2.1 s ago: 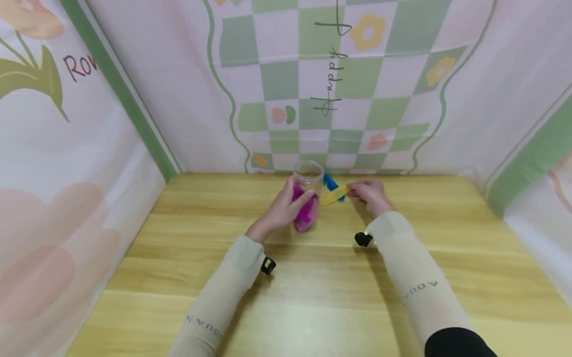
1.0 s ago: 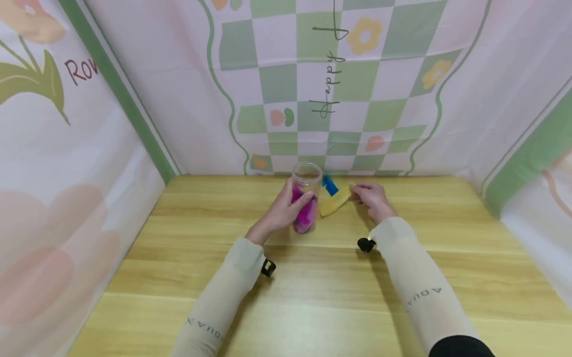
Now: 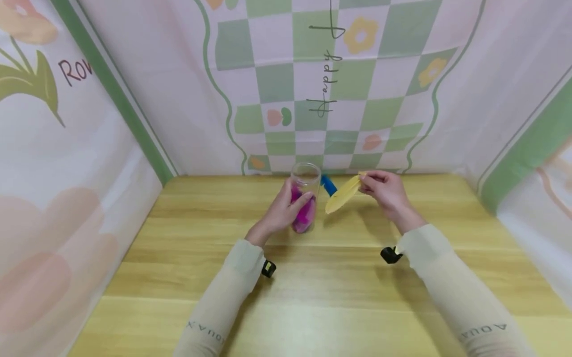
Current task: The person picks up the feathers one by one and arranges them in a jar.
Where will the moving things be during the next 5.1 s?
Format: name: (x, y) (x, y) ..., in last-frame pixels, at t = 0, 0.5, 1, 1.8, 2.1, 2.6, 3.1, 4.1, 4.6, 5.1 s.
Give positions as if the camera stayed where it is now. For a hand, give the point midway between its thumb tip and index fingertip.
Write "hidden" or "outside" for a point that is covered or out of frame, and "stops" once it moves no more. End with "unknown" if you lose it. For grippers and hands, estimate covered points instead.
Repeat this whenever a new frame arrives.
yellow feather: (342, 195) (345, 176) (341, 166) (325, 153) (320, 158) (315, 164) (309, 172) (307, 178) (305, 180) (304, 184)
right hand: (372, 177) (374, 156) (372, 143) (354, 127) (344, 133) (337, 139) (329, 145) (325, 153) (322, 156) (320, 161)

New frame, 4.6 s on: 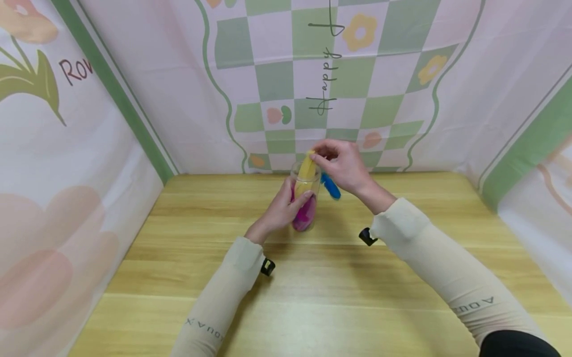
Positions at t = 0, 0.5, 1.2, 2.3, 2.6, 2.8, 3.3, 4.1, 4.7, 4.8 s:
yellow feather: (305, 178) (304, 182) (303, 186) (305, 209) stops
right hand: (321, 154) (320, 159) (317, 164) (316, 163) (319, 159) (321, 155) (328, 150) (340, 157) (342, 163) (342, 164)

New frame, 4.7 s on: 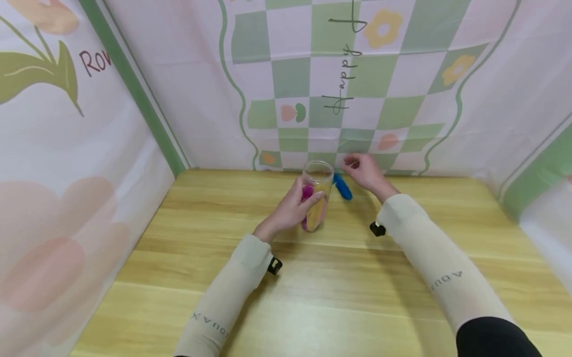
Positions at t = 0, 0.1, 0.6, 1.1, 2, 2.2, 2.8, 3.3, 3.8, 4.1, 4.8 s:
right hand: (355, 164) (355, 166) (355, 176) (354, 183) (352, 186) (352, 187) (355, 188) (355, 185) (356, 184) (358, 185) (364, 185)

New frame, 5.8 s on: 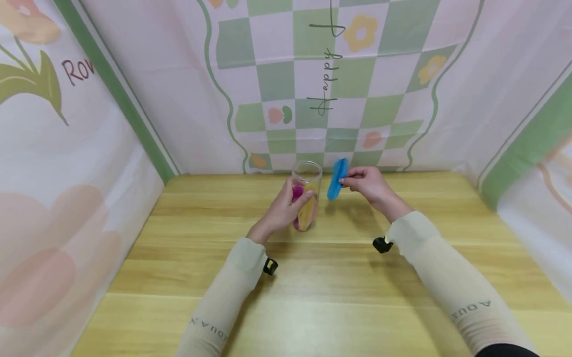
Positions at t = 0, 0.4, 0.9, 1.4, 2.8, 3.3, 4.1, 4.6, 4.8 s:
blue feather: (338, 179) (337, 178) (336, 177) (336, 176) (335, 155) (333, 148) (324, 148) (319, 153) (318, 155)
right hand: (353, 179) (352, 178) (353, 177) (352, 175) (348, 156) (345, 149) (337, 147) (333, 153) (332, 156)

